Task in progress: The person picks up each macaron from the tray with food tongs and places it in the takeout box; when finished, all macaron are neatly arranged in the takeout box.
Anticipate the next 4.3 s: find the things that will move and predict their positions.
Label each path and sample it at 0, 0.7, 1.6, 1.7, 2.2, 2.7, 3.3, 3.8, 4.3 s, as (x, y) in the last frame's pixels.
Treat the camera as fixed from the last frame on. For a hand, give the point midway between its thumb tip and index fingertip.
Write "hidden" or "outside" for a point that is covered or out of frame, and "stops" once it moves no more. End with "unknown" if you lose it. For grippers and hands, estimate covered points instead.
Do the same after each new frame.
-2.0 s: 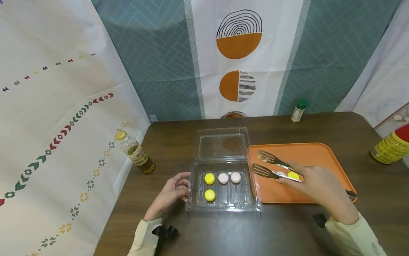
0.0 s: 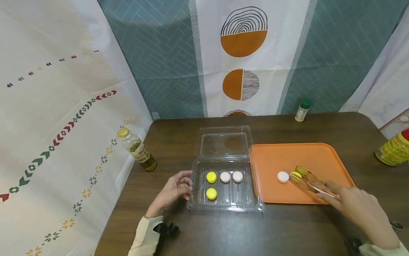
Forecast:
metal food tongs: (334, 194) (329, 186) (288, 174) (283, 176) (268, 177) (266, 181) (259, 185) (279, 183) (300, 185)
yellow macaron: (297, 176) (291, 169) (242, 183) (234, 184) (233, 183) (232, 190) (223, 195) stops
right hand: (320, 190) (315, 185) (276, 178) (271, 179) (256, 185) (255, 189) (246, 191) (269, 186) (288, 184)

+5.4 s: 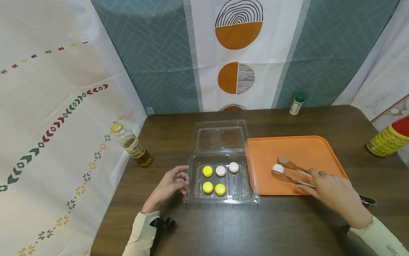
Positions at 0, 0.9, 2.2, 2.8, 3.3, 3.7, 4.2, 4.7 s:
metal food tongs: (316, 182) (306, 175) (266, 174) (267, 173) (274, 160) (281, 155) (299, 145) (312, 144)
pale pink macaron: (278, 169) (266, 162) (234, 185) stops
right hand: (306, 185) (300, 178) (259, 184) (257, 182) (261, 166) (267, 160) (290, 145) (304, 145)

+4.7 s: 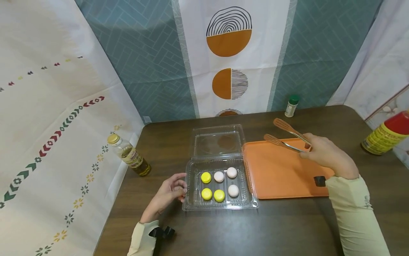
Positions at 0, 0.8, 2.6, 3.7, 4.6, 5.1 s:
metal food tongs: (305, 146) (334, 145) hidden (351, 159) stops
right hand: (299, 147) (327, 147) unknown

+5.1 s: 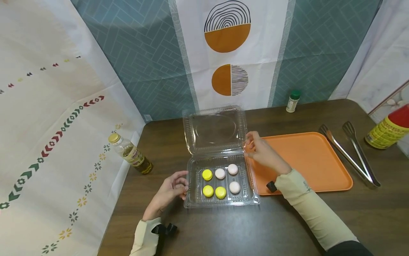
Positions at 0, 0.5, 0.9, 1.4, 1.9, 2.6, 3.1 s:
clear plastic takeout box with hinged lid: (219, 161) (219, 161) (219, 163) (221, 175) (221, 178) stops
left hand: (186, 181) (186, 181) (186, 181) (185, 181) (184, 182) (182, 188) (184, 192)
right hand: (244, 146) (246, 144) (245, 149) (248, 153) (249, 161) (253, 185) (255, 203)

